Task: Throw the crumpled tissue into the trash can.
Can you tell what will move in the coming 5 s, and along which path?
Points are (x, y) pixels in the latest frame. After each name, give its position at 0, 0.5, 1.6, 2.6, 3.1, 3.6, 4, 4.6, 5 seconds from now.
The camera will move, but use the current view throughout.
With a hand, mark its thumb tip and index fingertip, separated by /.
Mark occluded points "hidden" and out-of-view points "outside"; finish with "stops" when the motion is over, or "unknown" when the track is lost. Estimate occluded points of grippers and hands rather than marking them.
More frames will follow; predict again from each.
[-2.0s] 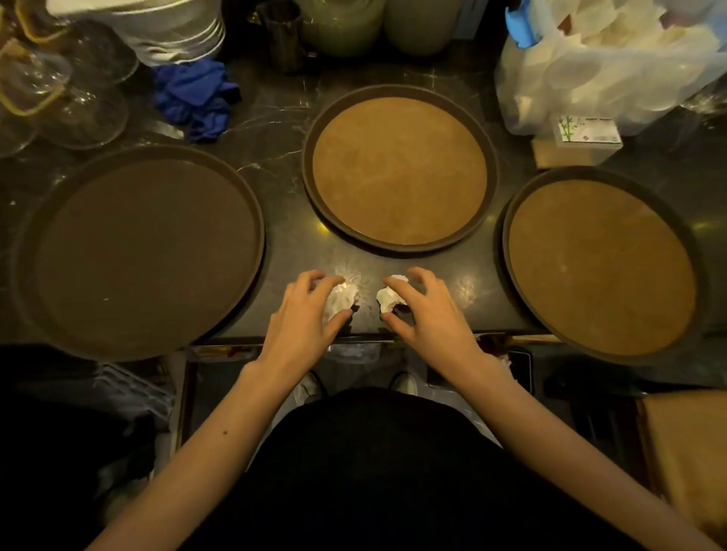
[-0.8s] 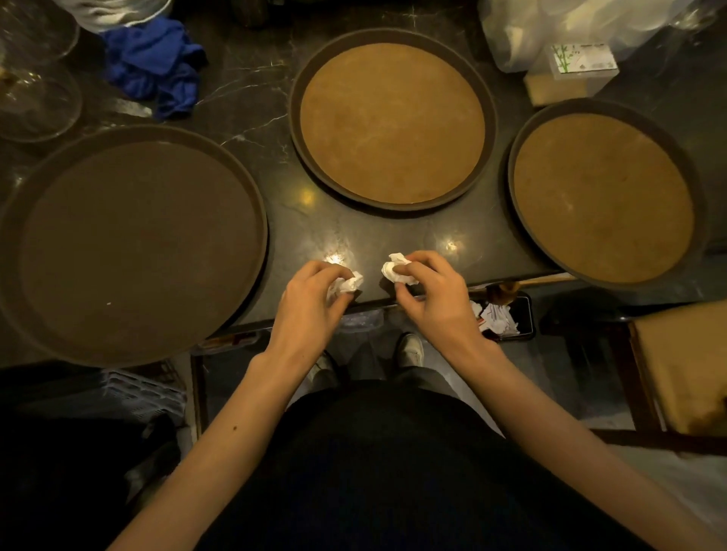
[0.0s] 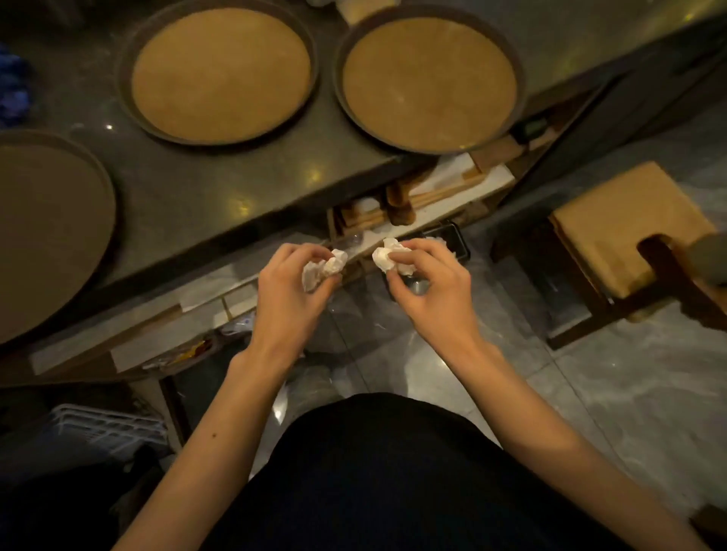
crumpled white tissue: (325, 267) (546, 346) (502, 260) (487, 243) (438, 256) (425, 254) (424, 257) (435, 256) hidden
crumpled white tissue: (392, 257) (611, 350) (556, 263) (518, 240) (462, 251) (443, 252) (443, 253) (457, 249) hidden
left hand: (349, 281)/(345, 262) (560, 359)/(558, 334) (517, 266)/(513, 249) (497, 245)/(487, 238) (446, 257)/(438, 253) (430, 256)/(423, 251) (429, 259)/(422, 253) (442, 253)/(434, 252) (483, 250)/(472, 247)
right hand: (402, 276)/(403, 261) (607, 366)/(610, 351) (558, 274)/(557, 262) (521, 247)/(517, 238) (463, 255)/(461, 248) (444, 256)/(442, 246) (445, 257)/(442, 245) (463, 249)/(459, 240) (500, 250)/(491, 237)

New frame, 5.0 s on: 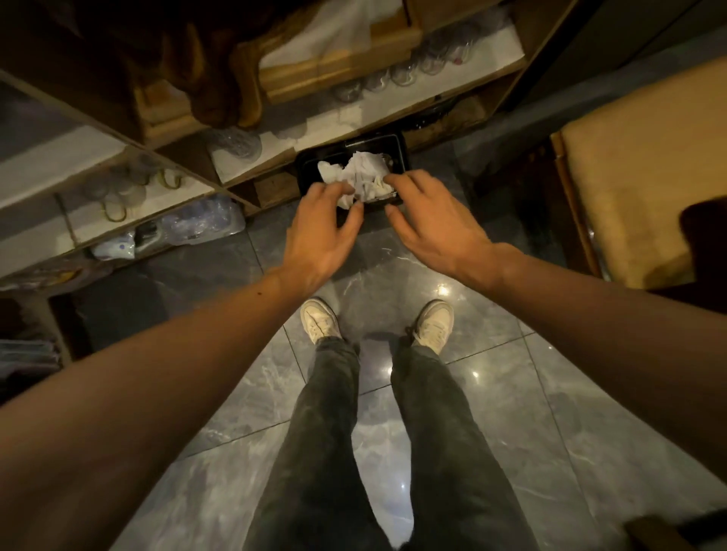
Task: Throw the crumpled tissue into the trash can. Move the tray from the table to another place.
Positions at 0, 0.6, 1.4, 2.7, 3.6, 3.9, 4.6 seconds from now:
left hand: (361, 203)/(354, 193) (82, 229)/(58, 117) unknown
right hand: (390, 207)/(387, 178) (315, 105)/outside unknown

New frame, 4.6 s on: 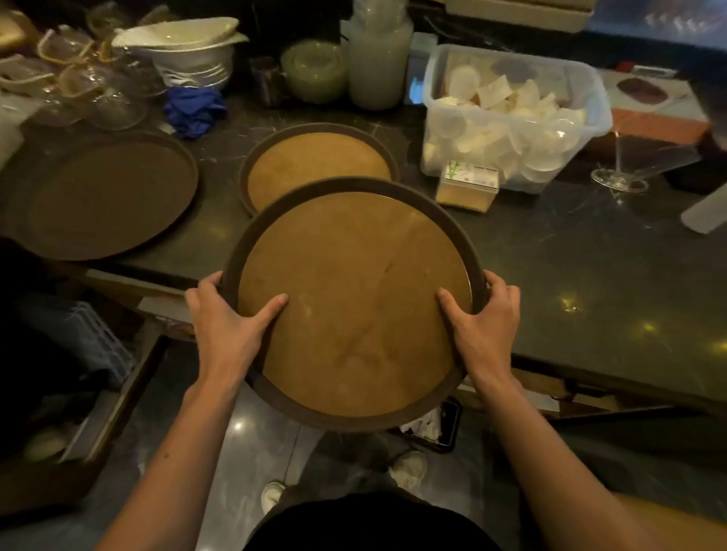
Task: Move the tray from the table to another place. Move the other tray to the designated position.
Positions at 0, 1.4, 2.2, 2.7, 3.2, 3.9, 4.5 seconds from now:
round tray with tan liner: (354, 304) (92, 242) (110, 199) (119, 200) (122, 203) (114, 198) (110, 199)
left hand: (278, 295)/(213, 270) outside (43, 188)/(3, 182) (55, 192)/(16, 187) (58, 193)/(19, 186) (55, 201)/(22, 181) (114, 192)/(113, 171)
right hand: (436, 287)/(476, 267) (160, 200)/(198, 180) (159, 175)/(197, 165) (164, 177)/(198, 167) (169, 183)/(204, 174) (171, 188)/(199, 174) (195, 207)/(219, 187)

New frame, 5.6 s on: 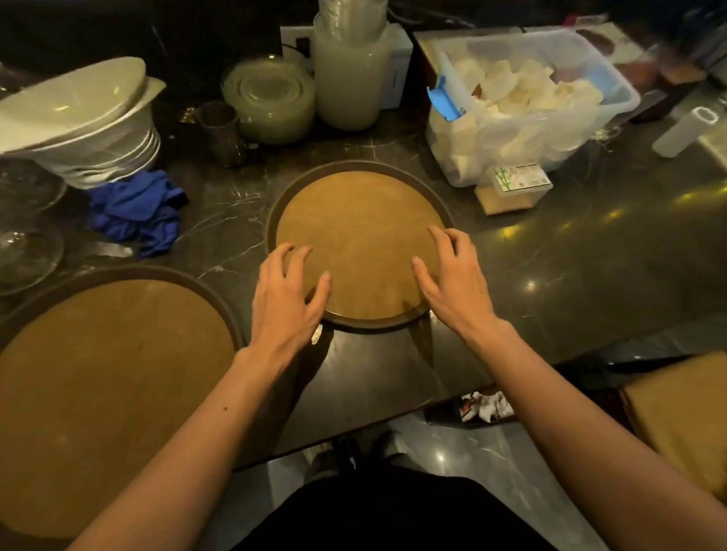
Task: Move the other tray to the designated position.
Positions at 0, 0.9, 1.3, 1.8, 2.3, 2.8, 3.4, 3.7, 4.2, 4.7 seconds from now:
round tray with tan liner: (361, 244) (366, 244) (366, 248) (367, 275) (331, 319) (178, 440) (111, 460) (126, 422) (110, 407) (115, 402)
left hand: (326, 274)/(309, 245) (321, 256)/(282, 234) (322, 250)/(261, 235) (318, 279)/(247, 266) (268, 345)/(172, 341) (73, 507)/outside outside (17, 496)/outside outside (14, 453)/outside
right hand: (416, 257)/(432, 225) (428, 230)/(452, 203) (422, 232)/(450, 209) (428, 245)/(455, 218) (396, 275)/(421, 237) (257, 373)/(293, 310) (185, 376)/(221, 310) (190, 338)/(217, 286) (177, 326)/(206, 280) (183, 326)/(211, 282)

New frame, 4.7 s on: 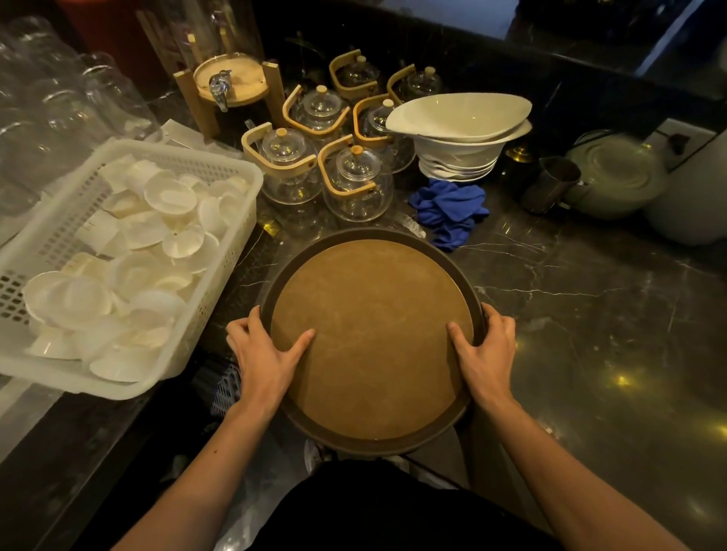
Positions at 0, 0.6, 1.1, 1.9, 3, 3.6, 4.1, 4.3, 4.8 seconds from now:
round tray with tan liner: (371, 340) (373, 341) (371, 341) (362, 364) outside hidden hidden hidden hidden
left hand: (314, 330)/(254, 305) (316, 332)/(257, 309) (311, 332)/(257, 306) (293, 344)/(246, 316) unknown
right hand: (450, 322)/(485, 301) (451, 323)/(484, 302) (456, 319)/(481, 299) (456, 348)/(493, 320) outside unknown

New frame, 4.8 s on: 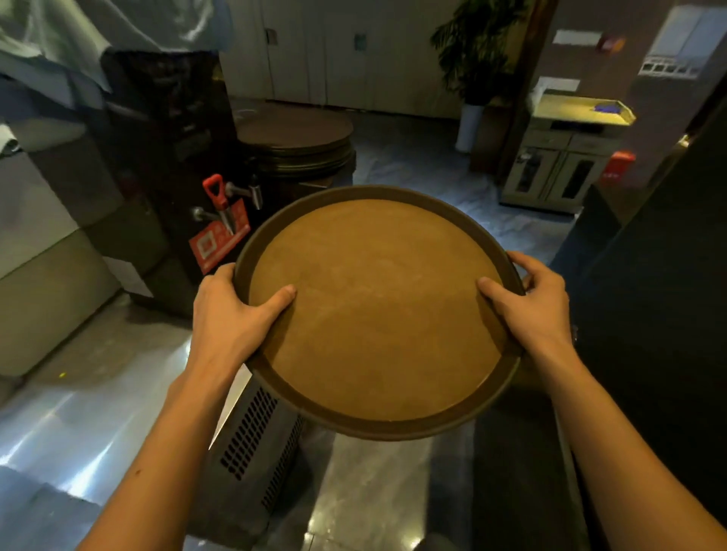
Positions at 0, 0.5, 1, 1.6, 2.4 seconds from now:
round tray with tan liner: (377, 310) (383, 184) (340, 134) (308, 132) (305, 131)
left hand: (298, 283)/(250, 256) (326, 159)/(295, 158) (289, 124)/(277, 125) (272, 122)/(267, 134) (269, 128)/(273, 125)
right hand: (482, 276)/(509, 245) (438, 149)/(451, 132) (374, 103)/(380, 95) (331, 107)/(325, 102) (319, 108)/(311, 103)

